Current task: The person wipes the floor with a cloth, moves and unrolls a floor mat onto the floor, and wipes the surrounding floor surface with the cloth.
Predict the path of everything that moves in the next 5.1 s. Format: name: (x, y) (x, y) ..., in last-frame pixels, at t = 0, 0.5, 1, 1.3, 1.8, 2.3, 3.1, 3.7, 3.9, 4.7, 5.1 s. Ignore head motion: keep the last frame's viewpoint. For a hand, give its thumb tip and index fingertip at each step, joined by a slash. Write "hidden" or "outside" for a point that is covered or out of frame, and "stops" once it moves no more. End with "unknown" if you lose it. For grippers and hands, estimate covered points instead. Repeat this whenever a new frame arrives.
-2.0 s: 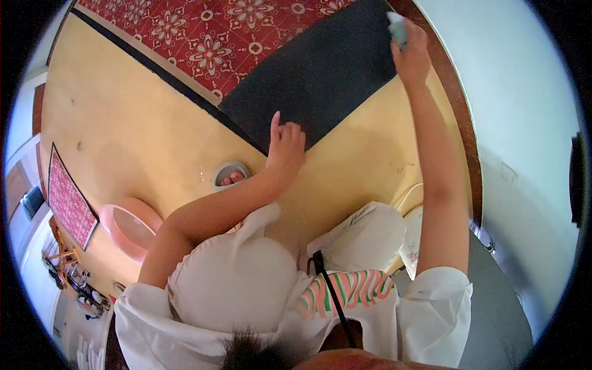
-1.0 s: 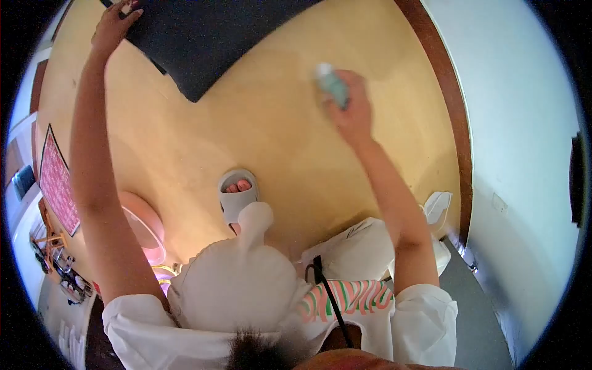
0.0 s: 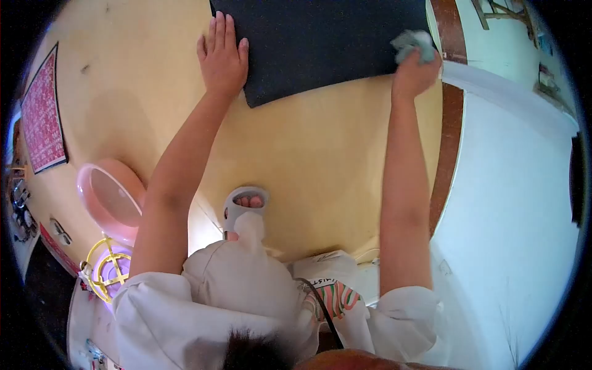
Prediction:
green cleaning cloth: (413, 46) (404, 30) (380, 4) outside outside outside (209, 126) (349, 28) (273, 75) (326, 48) (203, 59)
left hand: (245, 37)/(231, 15) (239, 38)/(227, 16) (240, 39)/(225, 17) (247, 42)/(216, 22) (225, 42)/(211, 25) (171, 64)/(163, 49) stops
right hand: (411, 48)/(429, 49) (400, 30)/(415, 31) outside/(379, 1) (244, 11)/outside outside (201, 1)/outside (224, 116)/(216, 91) (340, 35)/(361, 24) (274, 97)/(283, 73) (330, 64)/(348, 40) (202, 70)/(197, 47)

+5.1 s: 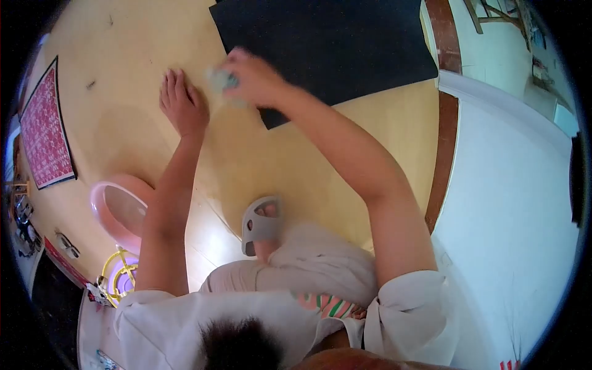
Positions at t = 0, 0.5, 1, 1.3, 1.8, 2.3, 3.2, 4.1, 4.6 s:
green cleaning cloth: (224, 81) outside (405, 24) (235, 133) (209, 89) (276, 45) (425, 75) (387, 104) (422, 90)
right hand: (224, 92)/(217, 70) outside (403, 7)/(401, 11) (235, 133)/(227, 110) (209, 88)/(213, 79) (274, 49)/(289, 34) (431, 68)/(432, 68) (367, 109)/(382, 98) (417, 88)/(429, 85)

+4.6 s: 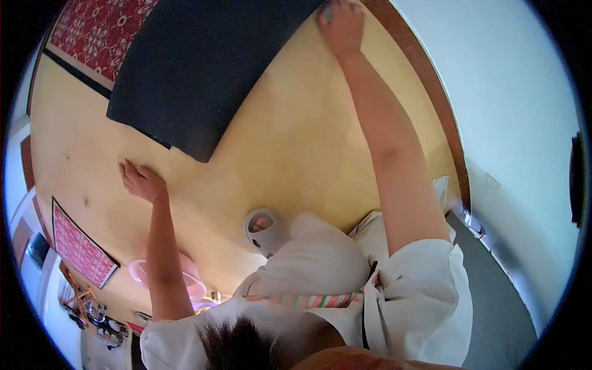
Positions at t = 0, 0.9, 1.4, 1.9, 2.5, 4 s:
green cleaning cloth: (331, 13) (235, 144) (365, 69) (235, 169) (409, 97) (229, 188)
right hand: (324, 16)/(333, 3) (228, 170)/(221, 160) (363, 72)/(372, 61) (248, 183)/(237, 173) (397, 95)/(411, 86) (240, 195)/(231, 187)

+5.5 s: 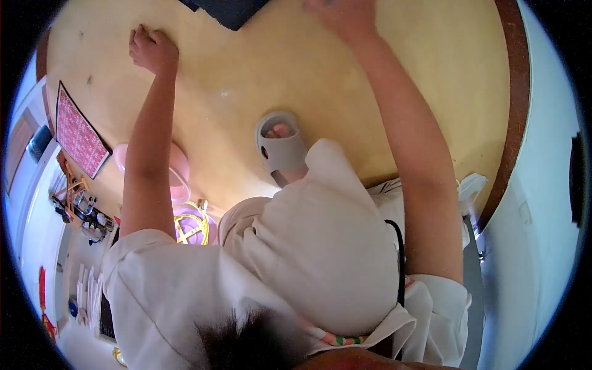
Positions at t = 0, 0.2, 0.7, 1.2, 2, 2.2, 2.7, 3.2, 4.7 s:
green cleaning cloth: hidden (314, 85) (323, 95) (355, 72) (354, 72) (353, 72) (277, 52) (287, 79) (354, 43)
left hand: (153, 32)/(142, 25) (152, 32)/(142, 25) (180, 37)/(174, 29) (288, 51)/(295, 29) (292, 50)/(291, 28) (291, 50)/(289, 28) (260, 82)/(254, 76) (195, 88)/(205, 92) (287, 46)/(289, 20)
right hand: (318, 9)/outside (300, 91)/(290, 82) (327, 109)/(317, 88) (350, 82)/(360, 61) (348, 81)/(359, 61) (348, 81)/(358, 61) (276, 57)/(271, 36) (280, 89)/(268, 76) (351, 59)/(350, 37)

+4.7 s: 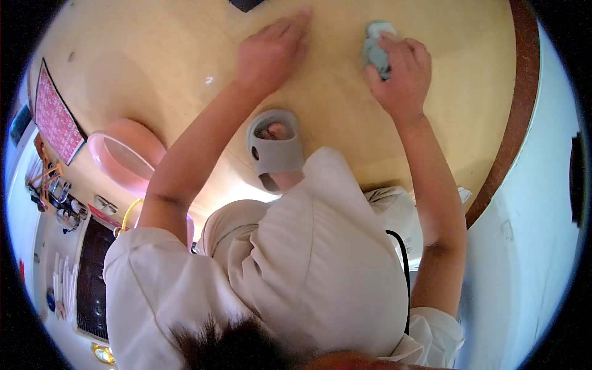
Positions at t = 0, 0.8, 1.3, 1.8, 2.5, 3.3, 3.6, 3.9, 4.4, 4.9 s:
green cleaning cloth: (378, 50) (376, 39) (369, 29) (372, 19) (491, 43) (426, 199) (431, 213) (428, 252) (424, 221) (411, 215)
left hand: (302, 39)/(312, 11) (284, 47)/(310, 20) (285, 46)/(310, 19) (287, 49)/(304, 26) (196, 79)/(200, 76) (432, 202)/(426, 182) (445, 240)/(444, 230) (424, 269)/(432, 270) (400, 243)/(420, 227) (405, 268)/(419, 263)
right hand: (370, 66)/(377, 43) (362, 57)/(371, 27) (361, 49)/(366, 16) (369, 25)/outside (496, 37)/(506, 36) (445, 195)/(438, 173) (450, 201)/(446, 179) (439, 249)/(447, 220) (438, 215)/(439, 204) (422, 194)/(422, 178)

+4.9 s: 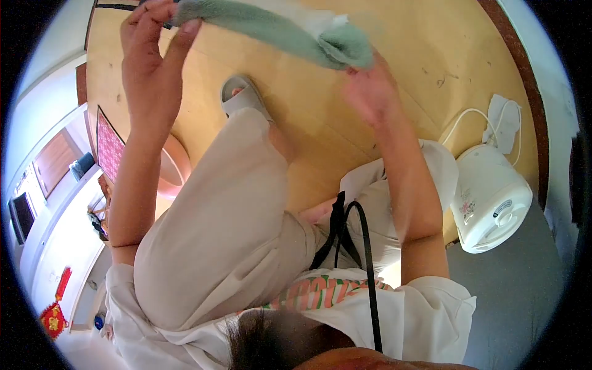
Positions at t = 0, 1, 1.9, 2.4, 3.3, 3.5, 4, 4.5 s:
green cleaning cloth: (282, 31) (320, 41) outside (305, 33) (313, 19) (296, 15) (284, 19) outside
left hand: (184, 23)/(182, 9) (211, 43)/outside unknown
right hand: (356, 45)/(346, 35) (354, 49)/outside outside (377, 63)/(366, 55) (356, 36)/(354, 20) (338, 17)/outside (297, 45)/(274, 32) (239, 1)/outside

